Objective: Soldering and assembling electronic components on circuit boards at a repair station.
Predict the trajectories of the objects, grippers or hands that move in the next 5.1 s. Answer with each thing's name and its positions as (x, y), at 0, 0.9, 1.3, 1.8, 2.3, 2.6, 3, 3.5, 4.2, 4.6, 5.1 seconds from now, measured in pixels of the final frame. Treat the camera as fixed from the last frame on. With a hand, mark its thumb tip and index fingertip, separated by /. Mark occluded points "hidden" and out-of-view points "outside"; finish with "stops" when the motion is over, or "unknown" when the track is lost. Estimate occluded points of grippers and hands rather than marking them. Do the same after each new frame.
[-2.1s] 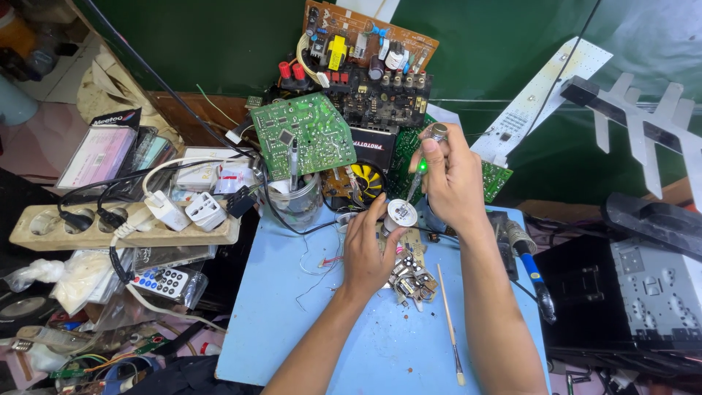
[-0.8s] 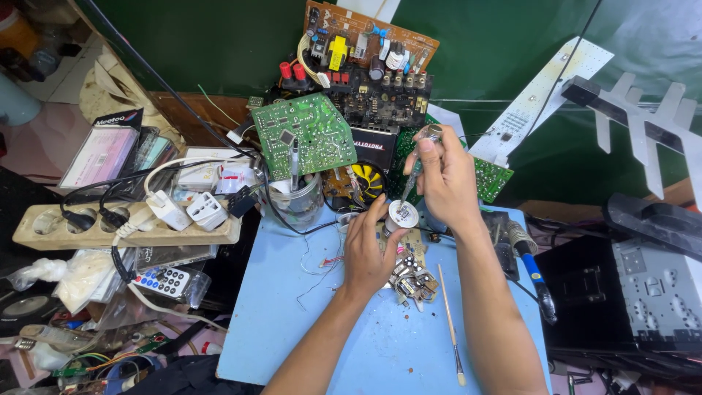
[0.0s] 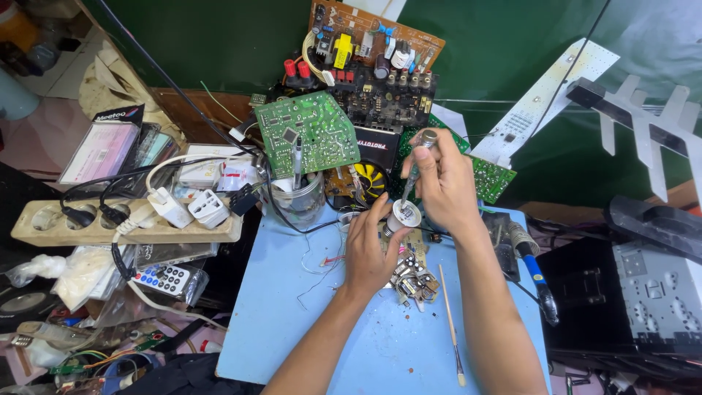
clear voltage tester screwdriver: (415, 171) (407, 180) (404, 185) (411, 175) (409, 181) (410, 179) (413, 176) (417, 173) (416, 173) (420, 172) (431, 164)
left hand: (408, 228)/(385, 194) (410, 229)/(386, 191) (411, 231)/(391, 195) (412, 229)/(392, 197) (413, 232)/(394, 198) (412, 231)/(394, 199) (412, 229)/(395, 204) (410, 229)/(395, 204) (412, 231)/(396, 202) (410, 229)/(392, 203) (409, 228)/(387, 201)
right hand: (420, 144)/(411, 143) (401, 155)/(396, 152) (397, 163)/(396, 155) (408, 153)/(402, 151) (403, 155)/(397, 150) (405, 154)/(399, 150) (410, 151)/(404, 148) (421, 142)/(414, 140) (413, 145)/(410, 145) (419, 143)/(415, 142) (440, 132)/(429, 130)

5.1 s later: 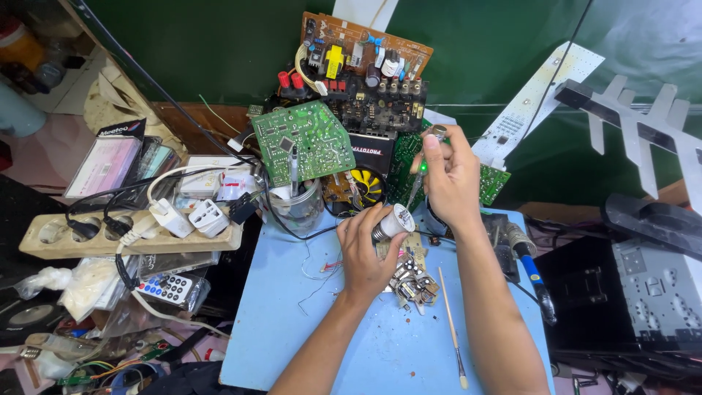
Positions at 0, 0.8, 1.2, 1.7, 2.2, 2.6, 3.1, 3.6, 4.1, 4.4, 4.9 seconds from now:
clear voltage tester screwdriver: (423, 168) (425, 168) (426, 166) (424, 166) (428, 166) (426, 166) (425, 165) (428, 153) (469, 132) (463, 150) (431, 186)
right hand: (431, 137)/(420, 136) (437, 134)/(427, 135) (438, 135)/(429, 135) (438, 136)/(428, 135) (444, 133)/(430, 134) (441, 135)/(425, 137) (439, 133)/(424, 137) (445, 131)/(437, 130) (499, 125)/(489, 114) (490, 124)/(488, 116) (416, 190)/(423, 180)

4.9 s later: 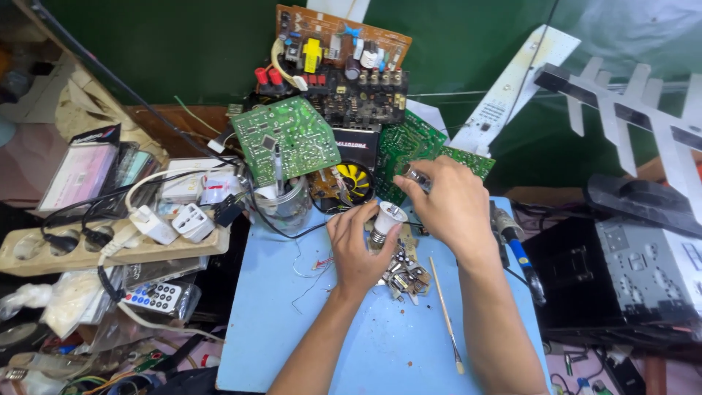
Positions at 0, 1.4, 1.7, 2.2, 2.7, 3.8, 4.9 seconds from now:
clear voltage tester screwdriver: (417, 177) (522, 208) (464, 219) (399, 202) (480, 191) (689, 273) (515, 197)
blue-handled soldering iron: (518, 251) (518, 251) (518, 251) (518, 251) (518, 251) (520, 276) (390, 206)
left hand: (400, 224)/(377, 202) (397, 227)/(382, 207) (399, 229)/(385, 205) (383, 222)/(377, 207) (448, 238)/(452, 227) (516, 270)/(532, 281) (370, 206)/(365, 195)
right hand: (402, 181)/(409, 171) (513, 174)/(521, 168) (456, 193)/(467, 181) (387, 214)/(396, 199) (462, 160)/(480, 153) outside (511, 189)/(550, 136)

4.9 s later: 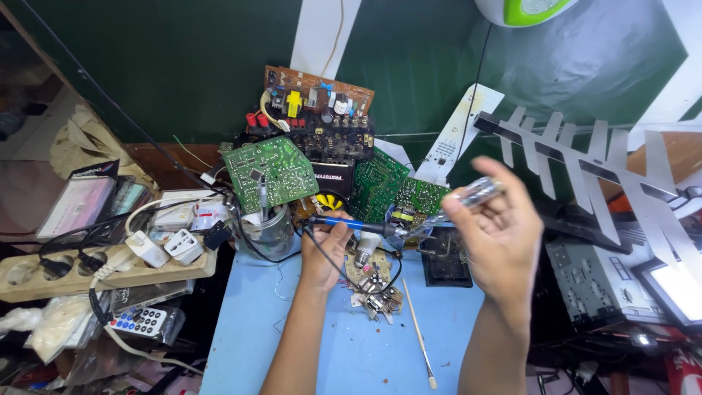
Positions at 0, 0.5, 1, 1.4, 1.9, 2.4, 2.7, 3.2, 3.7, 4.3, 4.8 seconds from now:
clear voltage tester screwdriver: (452, 208) (423, 208) (415, 209) (415, 211) (413, 211) (418, 216) (417, 216) (416, 216) (416, 217) (410, 212) (408, 211)
blue-handled soldering iron: (363, 226) (361, 236) (356, 236) stops
left hand: (346, 226)/(341, 217) (336, 229)/(334, 220) (328, 229)/(327, 218) (327, 229)/(326, 214) stops
right hand: (447, 202)/(473, 163) (415, 197)/(419, 187) (410, 194)/(412, 183) (415, 183)/(410, 179) (413, 183)/(406, 178) (417, 183)/(409, 183) (414, 180)/(409, 197) (413, 180)/(404, 192) (414, 179)/(404, 194) (410, 180)/(400, 179) (407, 182)/(396, 186)

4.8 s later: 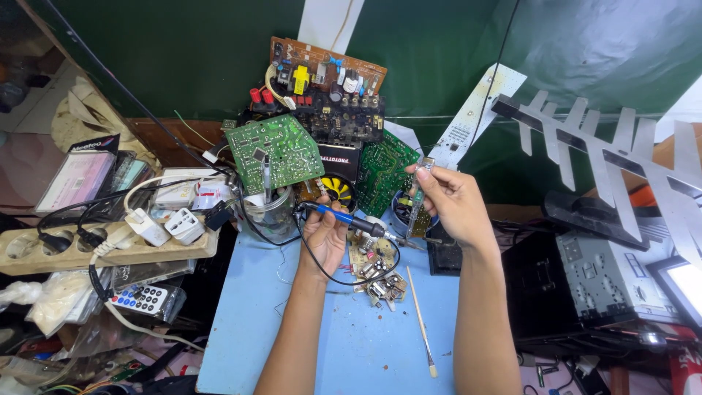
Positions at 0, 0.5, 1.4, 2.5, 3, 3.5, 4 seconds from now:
clear voltage tester screwdriver: (418, 199) (402, 202) (397, 200) (356, 214) (352, 206) (351, 206) (419, 168)
blue-handled soldering iron: (359, 223) (366, 225) (371, 231) (334, 216) (329, 218) (327, 218) (372, 217)
left hand: (330, 213)/(329, 197) (342, 217)/(338, 202) (346, 218)/(344, 205) (357, 221)/(350, 210) (358, 219)/(353, 211) (358, 220)/(353, 206) (353, 214)/(349, 202)
right hand: (419, 169)/(407, 173) (408, 172)/(393, 171) (398, 172)/(388, 172) (362, 204)/(347, 202) (363, 198)/(346, 193) (365, 197)/(349, 192) (438, 167)/(437, 155)

